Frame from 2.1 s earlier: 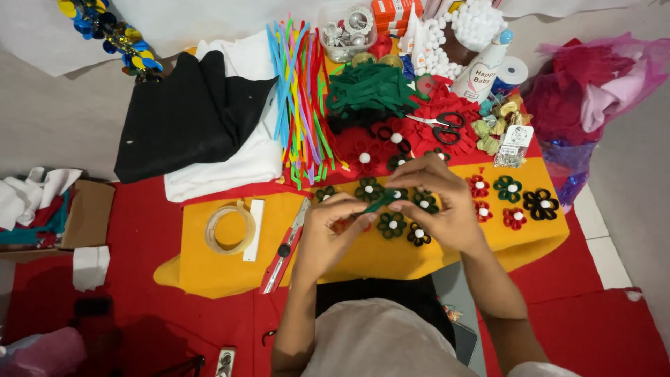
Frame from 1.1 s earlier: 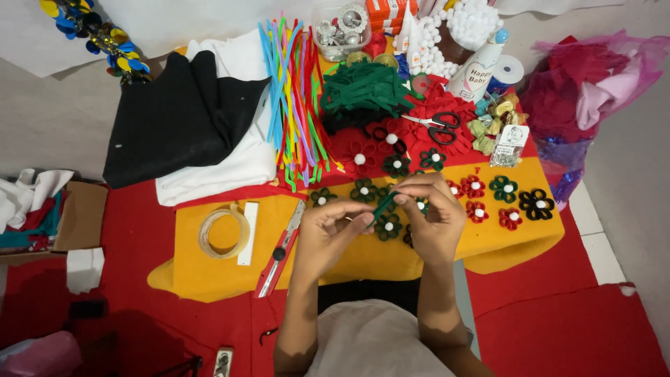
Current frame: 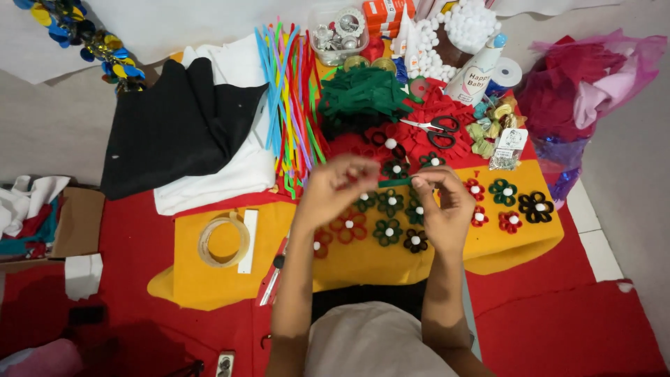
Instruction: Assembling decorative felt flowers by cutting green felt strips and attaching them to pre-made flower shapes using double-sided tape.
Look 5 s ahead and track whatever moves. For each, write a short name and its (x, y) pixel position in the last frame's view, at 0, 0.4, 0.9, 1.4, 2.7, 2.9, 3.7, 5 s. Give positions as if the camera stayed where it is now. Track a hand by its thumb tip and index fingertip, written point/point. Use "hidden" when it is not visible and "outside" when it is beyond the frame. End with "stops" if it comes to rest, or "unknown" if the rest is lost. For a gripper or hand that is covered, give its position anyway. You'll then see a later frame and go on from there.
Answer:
black-handled scissors: (434, 129) (434, 129) (434, 129) (434, 129) (436, 126) (458, 124) (429, 203) (424, 187)
green felt strip: (395, 182) (383, 212) (379, 228) (379, 233) (249, 246) (289, 250) (377, 257) (364, 262)
roll of double-sided tape: (224, 242) (224, 242) (224, 242) (224, 242) (223, 224) (272, 214) (354, 207) (337, 217)
left hand: (376, 187)/(376, 167) (369, 216)/(369, 209) (377, 221)/(377, 219) (377, 222)/(381, 222) (240, 255)/(240, 243) (283, 256)/(283, 246) (368, 253)/(365, 247) (352, 261)/(352, 253)
right hand: (414, 177)/(413, 177) (398, 205)/(394, 204) (382, 219)/(381, 215) (380, 222)/(388, 218) (448, 138)/(448, 124) (473, 137)/(473, 120) (429, 250)/(445, 185) (437, 204)/(442, 193)

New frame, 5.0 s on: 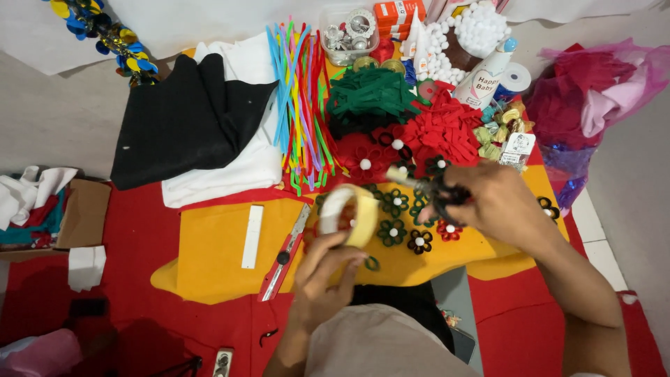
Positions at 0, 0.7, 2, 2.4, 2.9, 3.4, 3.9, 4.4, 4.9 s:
black-handled scissors: (434, 190) (441, 198) (455, 137) (446, 127) (445, 138) stops
green felt strip: (372, 263) (322, 240) (367, 209) (375, 217) (379, 217) (376, 221) (381, 209) (377, 209) (372, 206)
roll of double-sided tape: (348, 217) (245, 221) stops
small piece of tape: (396, 174) (399, 188) (367, 194) (375, 194) (377, 188) (406, 190) (409, 185) (406, 192) (382, 212)
left hand: (359, 261)/(360, 253) (316, 242)/(315, 234) (357, 200)/(361, 198) (367, 207)/(370, 205) (369, 207)/(372, 208) (368, 213)/(370, 215) (367, 222)/(364, 209) (377, 218)/(371, 205) (378, 208)/(376, 203)
right hand: (446, 207)/(451, 196) (449, 213)/(457, 192) (466, 160)/(475, 131) (453, 140)/(460, 119) (405, 165)/(400, 154) (420, 182)/(418, 183) (387, 218)/(423, 186) (396, 227)/(425, 183) (390, 211)/(395, 214)

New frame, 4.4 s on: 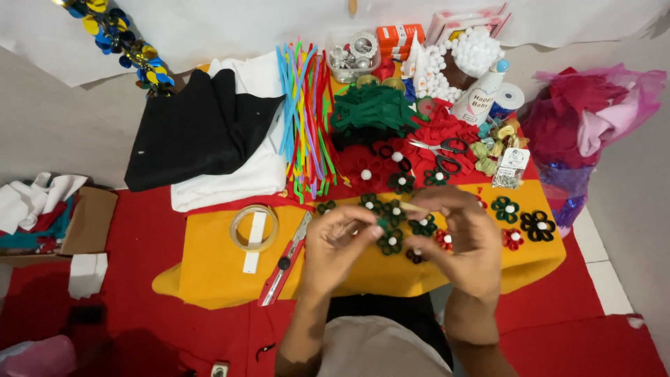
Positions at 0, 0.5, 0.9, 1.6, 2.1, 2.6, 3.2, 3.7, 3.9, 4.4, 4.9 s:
green felt strip: (383, 224) (378, 221) (384, 230) (382, 241) (390, 246) (379, 244) (380, 260) (388, 263) (395, 252) (400, 240) (397, 242)
small piece of tape: (410, 207) (388, 226) (395, 230) (396, 245) hidden hidden hidden hidden hidden hidden hidden
left hand: (383, 232)/(377, 220) (384, 222)/(382, 219) (388, 238)/(384, 228) (387, 245)/(382, 235) (396, 249)/(393, 242) (385, 246)/(380, 239) (384, 257)/(379, 252) (386, 266)/(388, 257) (392, 259)/(385, 240) (397, 251)/(393, 241) (387, 244)/(386, 237)
right hand: (400, 240)/(428, 199) (395, 225)/(400, 229) (394, 231)/(399, 233) (399, 244)/(403, 242) (406, 238)/(403, 239) (400, 247)/(398, 246) (396, 257)/(401, 254) (396, 264)/(401, 266) (398, 259)/(404, 255) (404, 247)/(408, 244) (399, 247)/(407, 234)

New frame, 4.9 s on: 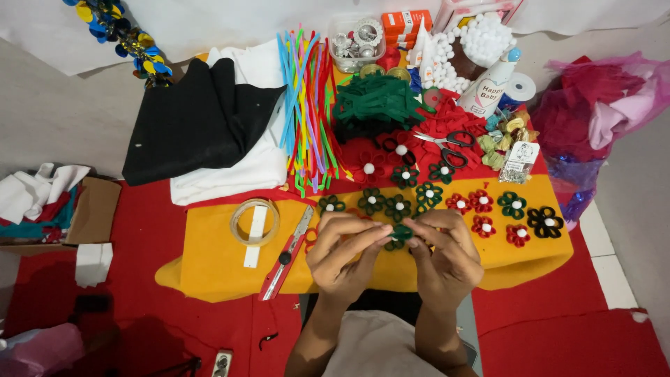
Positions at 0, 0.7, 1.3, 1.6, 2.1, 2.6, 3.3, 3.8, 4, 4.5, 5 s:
green felt strip: (400, 232) (399, 233) (396, 229) (391, 226) (338, 208) (387, 232) (396, 236) (394, 238) (394, 236) (391, 229) (391, 230)
small piece of tape: hidden hidden (385, 228) (364, 217) (335, 202) (387, 230) (396, 235) (394, 238) (394, 235) (391, 228) hidden
left hand: (390, 234)/(388, 228) (392, 242)/(387, 227) (388, 243)/(376, 228) (384, 228)/(378, 220) (332, 207)/(330, 198) (383, 236)/(380, 218) (394, 239)/(390, 227) (392, 236)/(391, 233) (392, 234)/(390, 231) (394, 232)/(391, 229) (391, 232)/(386, 223)
right hand: (403, 237)/(411, 224) (404, 239)/(410, 228) (404, 240)/(413, 230) (410, 230)/(416, 229) (441, 195)/(445, 187) (393, 238)/(392, 225) (401, 229)/(401, 226) (397, 231)/(398, 230) (401, 228)/(396, 226) (395, 232)/(398, 228) (394, 227)/(399, 226)

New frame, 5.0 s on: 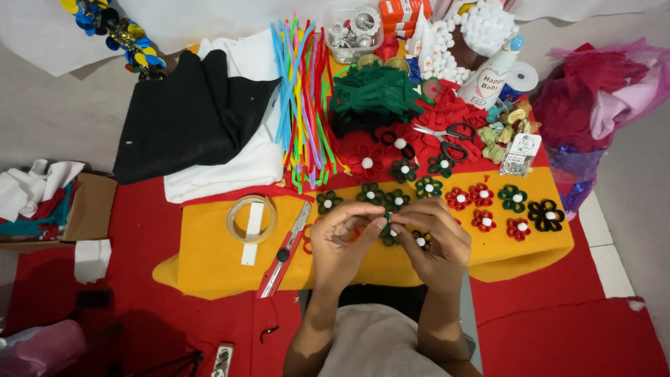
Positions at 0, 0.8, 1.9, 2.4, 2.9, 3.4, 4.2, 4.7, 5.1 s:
green felt strip: (387, 219) (390, 222) (388, 230) (390, 232) (391, 237) (389, 231) (390, 222) stops
left hand: (388, 220)/(382, 212) (390, 228)/(385, 216) (385, 228)/(381, 216) (388, 228)/(386, 216) (391, 236)/(386, 220) (397, 247)/(383, 214) (382, 225)/(382, 223) (377, 222)/(383, 221) (384, 225)/(386, 221)
right hand: (390, 215)/(395, 214) (402, 210)/(399, 211) (390, 216)/(386, 217) (391, 220)/(391, 221) (409, 219)/(401, 219) (395, 216)/(392, 216) (401, 217)/(398, 216) (395, 219)/(397, 218) (394, 218)/(396, 217)

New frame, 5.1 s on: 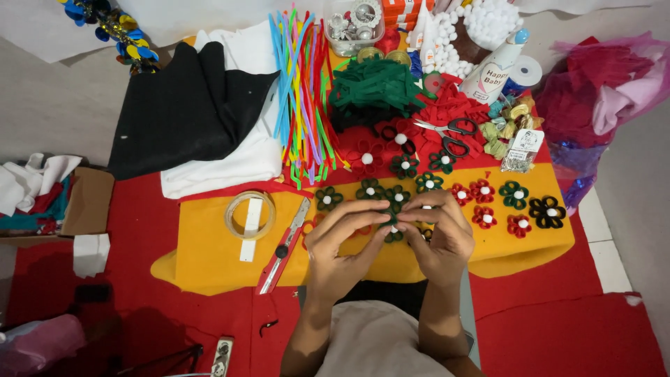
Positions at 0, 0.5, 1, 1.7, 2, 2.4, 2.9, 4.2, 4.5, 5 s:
green felt strip: (393, 217) (387, 215) (378, 220) (385, 211) (385, 213) (425, 194) (365, 244) stops
left hand: (388, 222)/(390, 218) (386, 221)/(387, 206) (388, 224)/(376, 206) (377, 213)/(379, 206) (384, 223)/(378, 198) (329, 216)/(330, 201) (342, 234)/(347, 226) (323, 235)/(321, 236) (319, 243)/(313, 235) (325, 234)/(320, 223)
right hand: (397, 215)/(400, 214) (398, 215)/(400, 217) (389, 215)/(387, 218) (397, 210)/(398, 210) (397, 209)/(399, 209) (432, 189)/(432, 189) (374, 236)/(374, 240) (421, 119)/(420, 111) (399, 72)/(388, 57) (397, 68)/(398, 62)

